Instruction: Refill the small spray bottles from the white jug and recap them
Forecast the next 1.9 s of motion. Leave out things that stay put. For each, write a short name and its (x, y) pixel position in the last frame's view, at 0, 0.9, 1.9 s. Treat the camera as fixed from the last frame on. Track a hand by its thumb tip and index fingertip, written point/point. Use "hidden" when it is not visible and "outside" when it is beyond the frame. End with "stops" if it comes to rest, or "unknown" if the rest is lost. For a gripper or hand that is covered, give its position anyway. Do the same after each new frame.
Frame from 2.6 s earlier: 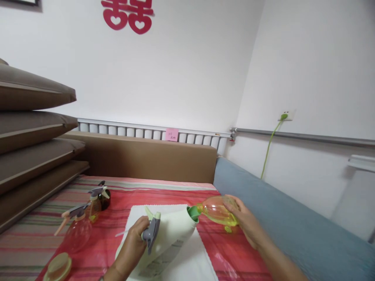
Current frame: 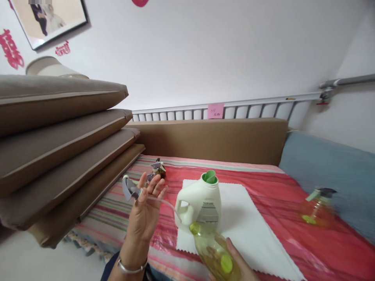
yellow translucent spray bottle: (214, 251) (214, 251) (222, 262)
gray spray head with pale trigger: (131, 189) (166, 212) (176, 224)
left hand: (144, 186)/(145, 174) (183, 215)/(188, 193) (196, 241)/(208, 225)
right hand: (224, 237)/(212, 242) (236, 240)/(215, 227) (245, 255)/(228, 232)

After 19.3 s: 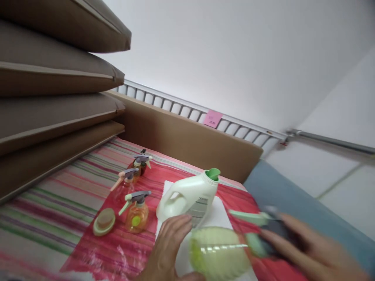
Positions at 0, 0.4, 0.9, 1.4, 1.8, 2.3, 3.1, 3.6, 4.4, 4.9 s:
yellow translucent spray bottle: (220, 252) (179, 252) (180, 253) (181, 258) (179, 279) (173, 260) (147, 235) (138, 237) (160, 273) (160, 273)
dark gray spray head with green trigger: (268, 233) (192, 233) (190, 237) (199, 253) (199, 259) (196, 254) (217, 270) (212, 270) stops
left hand: (202, 279)/(193, 226) (186, 267)/(184, 238) (184, 260)/(185, 243) (186, 259)/(185, 250) outside/(201, 274) outside/(180, 253) (154, 244)/(154, 222) (147, 241)/(137, 215) (214, 258)/outside unknown
right hand: (266, 230)/(269, 232) (191, 233)/(198, 243) (189, 244)/(190, 221) (189, 248)/(193, 225) (194, 255)/(190, 222) (193, 259)/(188, 251) (217, 256)/(213, 255) outside/(222, 275) outside unknown

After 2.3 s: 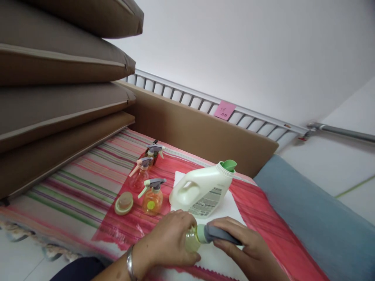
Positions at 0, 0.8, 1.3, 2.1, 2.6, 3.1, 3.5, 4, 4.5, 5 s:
yellow translucent spray bottle: (190, 239) (164, 216) (155, 218) (183, 248) (183, 248) (183, 248) (162, 225) (164, 232) (162, 237) (128, 242)
dark gray spray head with green trigger: (217, 234) (228, 251) (223, 251) (223, 251) (223, 251) (223, 251) (218, 246) (215, 247) (203, 249) (159, 224)
left hand: (197, 260)/(196, 233) (171, 225)/(170, 206) (164, 222)/(153, 199) (236, 239)/(236, 267) unknown
right hand: (212, 239)/(206, 232) (227, 239)/(223, 239) (240, 271)/(231, 256) (317, 274)/(278, 266) unknown

